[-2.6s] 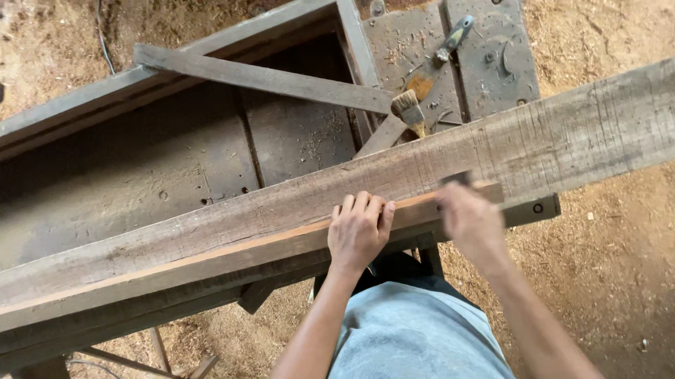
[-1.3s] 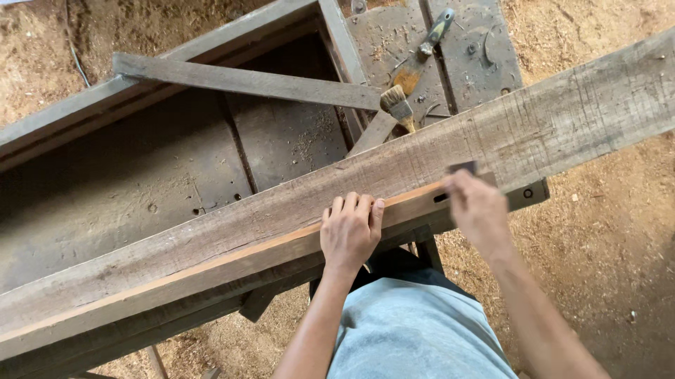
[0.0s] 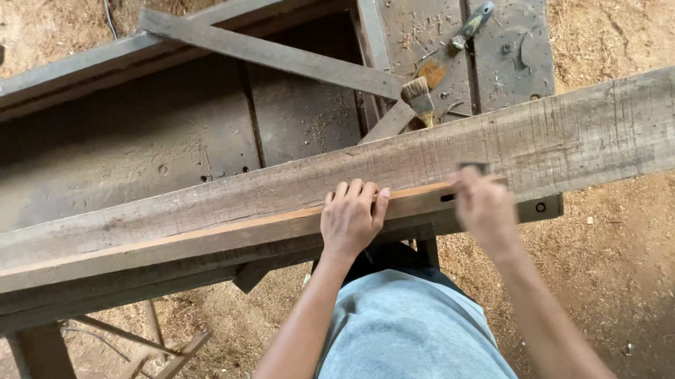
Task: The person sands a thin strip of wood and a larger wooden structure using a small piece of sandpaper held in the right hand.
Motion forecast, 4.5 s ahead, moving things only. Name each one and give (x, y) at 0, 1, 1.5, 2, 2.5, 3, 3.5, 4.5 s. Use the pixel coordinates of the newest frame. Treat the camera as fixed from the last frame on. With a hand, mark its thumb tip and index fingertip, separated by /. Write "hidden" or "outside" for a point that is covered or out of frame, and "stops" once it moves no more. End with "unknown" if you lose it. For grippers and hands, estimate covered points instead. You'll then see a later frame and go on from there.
small dark piece of sandpaper: (474, 168) (451, 179) (498, 170) (433, 184) (481, 166) (419, 180) (456, 177) (417, 182)
long thin wood strip with slots: (258, 231) (268, 230) (266, 228) (255, 230) (239, 231) (238, 232) (243, 233) (229, 235)
left hand: (385, 191)/(372, 194) (423, 201)/(409, 192) (415, 203)/(404, 195) (389, 194)/(379, 193) (379, 200)/(373, 199) (385, 198)/(379, 198) (380, 208)/(376, 203) (374, 205)/(371, 201)
right hand: (451, 182)/(450, 186) (455, 187)/(455, 191) (462, 185)/(463, 189) (435, 183)/(434, 189) (446, 179)/(447, 183) (424, 182)/(427, 186) (423, 189)/(423, 189) (404, 189)/(408, 193)

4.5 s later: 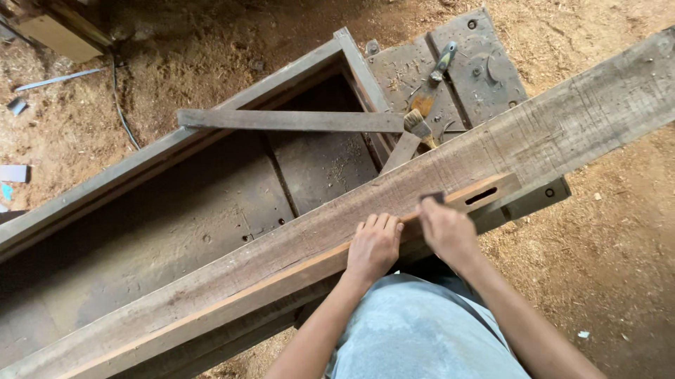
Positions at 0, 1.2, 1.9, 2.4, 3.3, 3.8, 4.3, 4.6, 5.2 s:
small dark piece of sandpaper: (432, 199) (420, 207) (428, 203) (448, 202) (450, 197) (439, 201) (436, 204) (429, 213) (447, 209)
right hand: (423, 207)/(427, 210) (419, 207)/(423, 209) (431, 215)/(433, 207) (436, 226)/(431, 218) (432, 219)/(429, 209) (432, 224)/(427, 214) (434, 226)/(428, 216) (434, 228)/(427, 216) (437, 236)/(432, 221)

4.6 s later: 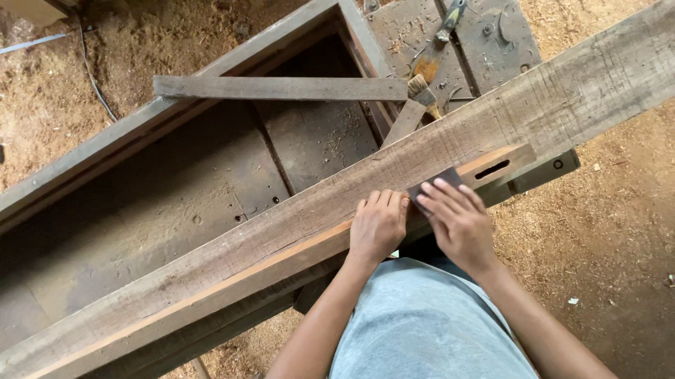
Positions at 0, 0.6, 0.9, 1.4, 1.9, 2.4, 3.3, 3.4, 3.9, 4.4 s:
small dark piece of sandpaper: (435, 186) (453, 182) (455, 178) (440, 175) (422, 192) (459, 182) (452, 184) (455, 181) (443, 184) (420, 195)
long thin wood strip with slots: (285, 261) (284, 261) (284, 258) (274, 263) (270, 262) (276, 259) (280, 263) stops
left hand: (407, 202)/(401, 202) (405, 200)/(399, 203) (402, 194)/(397, 199) (389, 190)/(385, 193) (387, 193)/(382, 198) (397, 196)/(392, 199) (396, 200)/(392, 203) (392, 201)/(390, 201) stops
right hand: (440, 202)/(432, 190) (442, 210)/(437, 195) (440, 207)/(435, 192) (429, 206)/(420, 192) (426, 213)/(418, 197) (435, 214)/(430, 197) (433, 213)/(426, 199) (434, 212)/(430, 196) (427, 213)/(420, 198) (424, 215)/(415, 200)

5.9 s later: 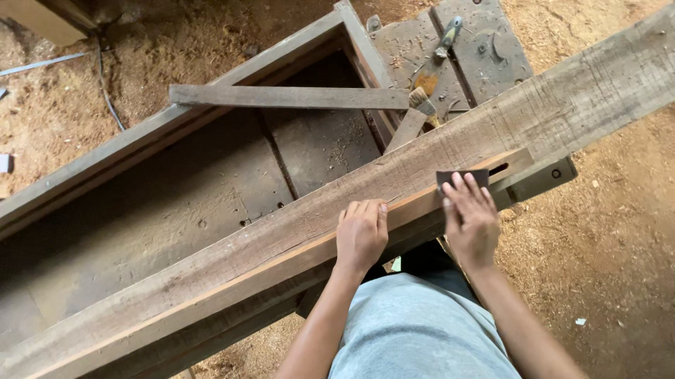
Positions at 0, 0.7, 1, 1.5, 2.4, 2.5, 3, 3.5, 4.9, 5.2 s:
small dark piece of sandpaper: (462, 180) (417, 198) (428, 187) (425, 191) (396, 207) (406, 200) (444, 188) (397, 211) (402, 215) (409, 205)
left hand: (383, 206)/(382, 206) (375, 202)/(375, 202) (376, 202)/(376, 204) (373, 202)/(374, 203) (365, 214)/(367, 215) stops
right hand: (431, 207)/(427, 196) (416, 218)/(412, 205) (421, 209)/(418, 196) (412, 217)/(411, 206) (397, 227)/(392, 212) (402, 217)/(396, 204) (416, 213)/(410, 196) (407, 227)/(392, 210) (396, 240)/(401, 216) (400, 237)/(405, 201)

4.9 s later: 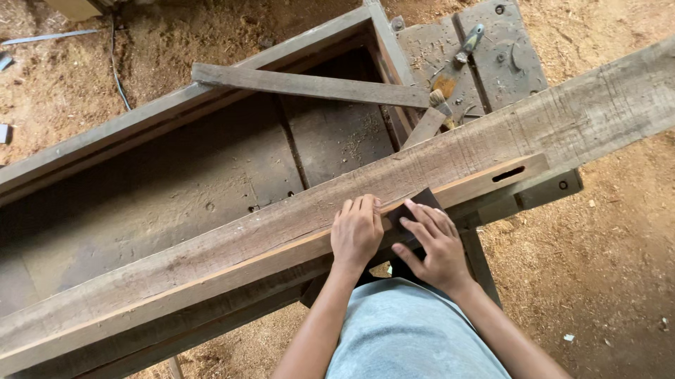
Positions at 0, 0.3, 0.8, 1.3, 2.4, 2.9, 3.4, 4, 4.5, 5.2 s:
small dark piece of sandpaper: (413, 213) (421, 203) (457, 190) (415, 212) (443, 188) (432, 184) (440, 186) (402, 191) (450, 175) (436, 180)
long thin wood strip with slots: (283, 257) (284, 256) (282, 256) (282, 256) (278, 243) (274, 245) (274, 244) (271, 244) (275, 242) (285, 244)
left hand: (377, 203)/(374, 205) (379, 205)/(376, 206) (380, 203)/(377, 206) (381, 204)/(378, 206) (378, 189)/(370, 200) (385, 213)/(368, 189) (379, 218)/(368, 191) (375, 214)/(370, 188) (367, 222)/(362, 195) (377, 229)/(358, 199)
right hand: (405, 238)/(412, 214) (410, 234)/(417, 200) (414, 234)/(429, 191) (404, 244)/(415, 198) (414, 224)/(422, 187) (416, 215)/(429, 178) (399, 223)/(415, 183) (395, 198)/(400, 172) (420, 187)/(428, 153) (412, 199)/(415, 163)

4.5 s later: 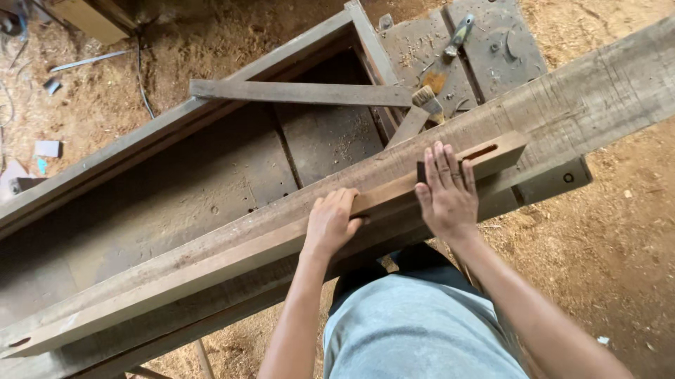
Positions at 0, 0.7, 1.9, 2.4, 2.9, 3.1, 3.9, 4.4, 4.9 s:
small dark piece of sandpaper: (439, 172) (426, 177) (470, 170) (480, 172) (467, 184) (501, 170) (470, 170) (412, 190) (428, 183)
long thin wood strip with slots: (272, 242) (281, 244) (286, 246) (289, 249) (294, 254) (303, 248) (291, 250) (277, 255) (274, 255)
left hand: (361, 221)/(355, 194) (371, 227)/(352, 199) (388, 228)/(360, 209) (396, 221)/(362, 217) (399, 228)/(367, 220) (412, 224)/(389, 199) (410, 222)/(404, 197) (361, 243)/(343, 213) (374, 233)/(355, 212)
right hand: (409, 186)/(417, 150) (401, 197)/(405, 162) (442, 186)/(446, 159) (456, 189)/(465, 155) (464, 197)/(476, 162) (479, 185)/(492, 149) (454, 183)/(454, 164) (413, 199)/(413, 180) (406, 201)/(406, 170)

